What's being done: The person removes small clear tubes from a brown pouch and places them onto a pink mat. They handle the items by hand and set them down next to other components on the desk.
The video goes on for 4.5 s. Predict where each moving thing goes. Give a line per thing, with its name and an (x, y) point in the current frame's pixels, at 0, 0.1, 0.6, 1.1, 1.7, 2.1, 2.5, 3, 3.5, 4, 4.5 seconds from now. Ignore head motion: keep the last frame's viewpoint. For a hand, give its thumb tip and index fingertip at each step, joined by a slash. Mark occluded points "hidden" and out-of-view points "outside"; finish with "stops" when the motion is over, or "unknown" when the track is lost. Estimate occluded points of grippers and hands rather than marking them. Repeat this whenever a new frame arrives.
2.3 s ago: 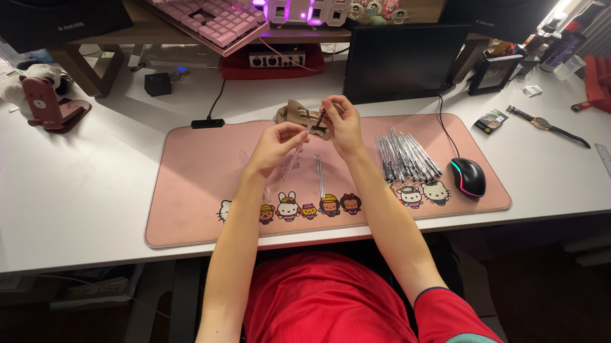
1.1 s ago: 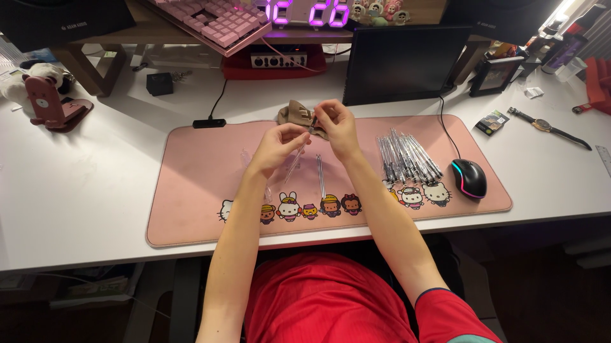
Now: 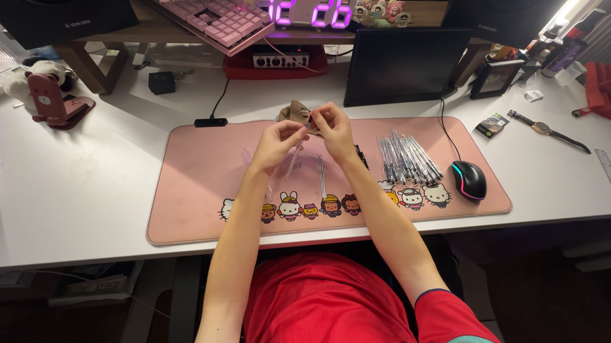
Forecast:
clear pen with refill: (295, 155) (295, 155) (294, 153) (292, 151) (307, 130) (280, 115) (284, 117) (289, 120) (293, 129) (301, 111) (307, 109)
left hand: (309, 130)/(307, 126) (308, 129)/(307, 126) (306, 128)/(304, 125) (306, 127)/(304, 123) (301, 121)/(306, 123) (277, 110)/(281, 111) (282, 111)/(288, 112) (288, 114)/(293, 114) (292, 116)/(305, 118) (268, 106)/(290, 111) (270, 109)/(283, 105)
right hand: (313, 110)/(311, 113) (312, 112)/(310, 115) (306, 117)/(305, 119) (304, 118)/(301, 112) (324, 105)/(323, 104) (309, 118)/(309, 114) (313, 118)/(300, 110) (322, 112)/(301, 115) (320, 107)/(301, 105) (327, 103)/(321, 103) (327, 104)/(322, 104)

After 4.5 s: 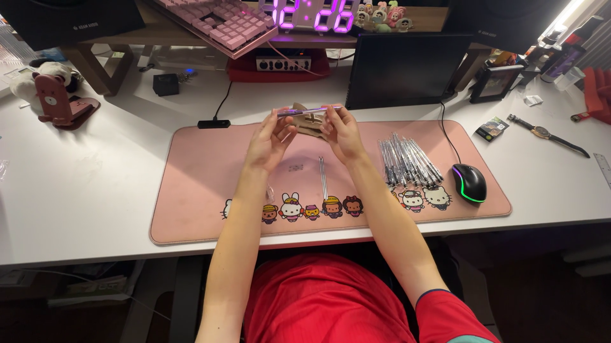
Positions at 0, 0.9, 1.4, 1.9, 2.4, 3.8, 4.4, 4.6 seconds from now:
clear pen with refill: (309, 111) (297, 117) (296, 135) (392, 145) (409, 151) hidden hidden hidden
brown cloth pouch: (306, 122) (306, 122) (306, 122) (306, 122) (306, 122) (289, 121) (305, 122) (304, 116)
empty clear pen barrel: hidden hidden hidden hidden hidden (279, 101) (306, 110) (313, 114)
left hand: (272, 111)/(285, 107) (281, 112)/(282, 110) (297, 123)/(306, 125) (285, 125)/(289, 130) (252, 169)/(236, 176) (274, 108)/(278, 108) (301, 115)/(302, 118) (306, 122)/(306, 120)
right hand: (328, 107)/(324, 107) (319, 115)/(317, 118) (310, 122)/(305, 97) (393, 151)/(393, 140) (407, 159)/(416, 150) (307, 112)/(305, 109) (311, 114)/(307, 110) (307, 117)/(305, 116)

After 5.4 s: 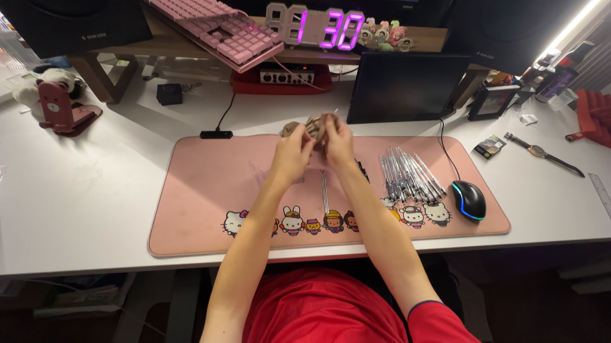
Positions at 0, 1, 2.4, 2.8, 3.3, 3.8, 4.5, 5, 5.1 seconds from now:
right hand: (325, 114)/(321, 116) (337, 111)/(334, 113) (315, 121)/(312, 119) (335, 115)/(330, 111) (326, 117)/(321, 116) (343, 112)/(337, 112) stops

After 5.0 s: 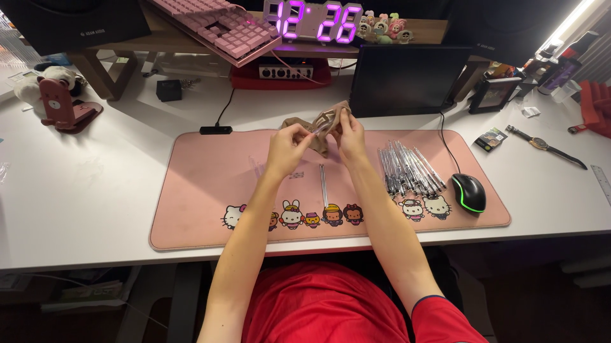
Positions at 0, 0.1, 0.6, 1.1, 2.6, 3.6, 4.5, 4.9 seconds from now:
brown cloth pouch: (322, 125) (322, 125) (322, 125) (321, 125) (304, 131) stops
empty clear pen barrel: (320, 129) (320, 129) (319, 128) (319, 128) (297, 105) (284, 118) stops
left hand: (313, 136)/(312, 136) (312, 135)/(311, 136) (313, 135)/(311, 136) (312, 135)/(309, 135) (286, 115)/(287, 119) (284, 117)/(288, 115) (279, 114)/(286, 112) (279, 114)/(286, 112)
right hand: (341, 108)/(335, 110) (341, 108)/(334, 110) (340, 108)/(337, 109) (340, 109)/(335, 112) (304, 124)/(300, 128) (298, 148)/(296, 142) (294, 171)/(296, 167) (294, 167)/(296, 163)

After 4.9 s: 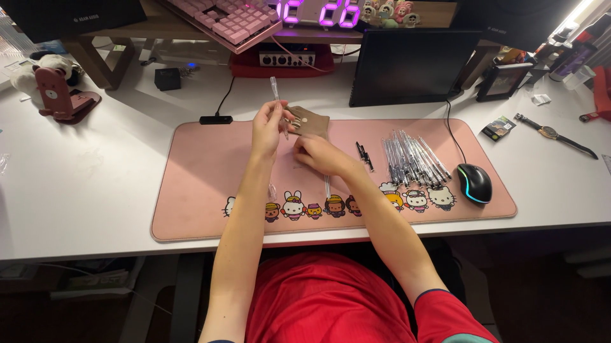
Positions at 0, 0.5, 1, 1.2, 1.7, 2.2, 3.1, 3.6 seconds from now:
empty clear pen barrel: (280, 108) (301, 116) (315, 127) (314, 127) (311, 126) (310, 126) (227, 135) (217, 167)
small metal spring: hidden (325, 109) (336, 102) (335, 103) (329, 103) (326, 103) hidden hidden
left hand: (279, 104)/(286, 102) (301, 115)/(308, 112) (314, 130)/(319, 125) (315, 129)/(319, 124) (312, 126)/(315, 121) (311, 126)/(314, 120) (243, 129)/(242, 122) (212, 164)/(216, 163)
right hand: (295, 158)/(297, 154) (323, 107)/(322, 102) (342, 97)/(342, 94) (339, 98)/(340, 95) (332, 102)/(332, 99) (328, 104)/(327, 100) (367, 118)/(366, 117) (338, 159)/(348, 165)

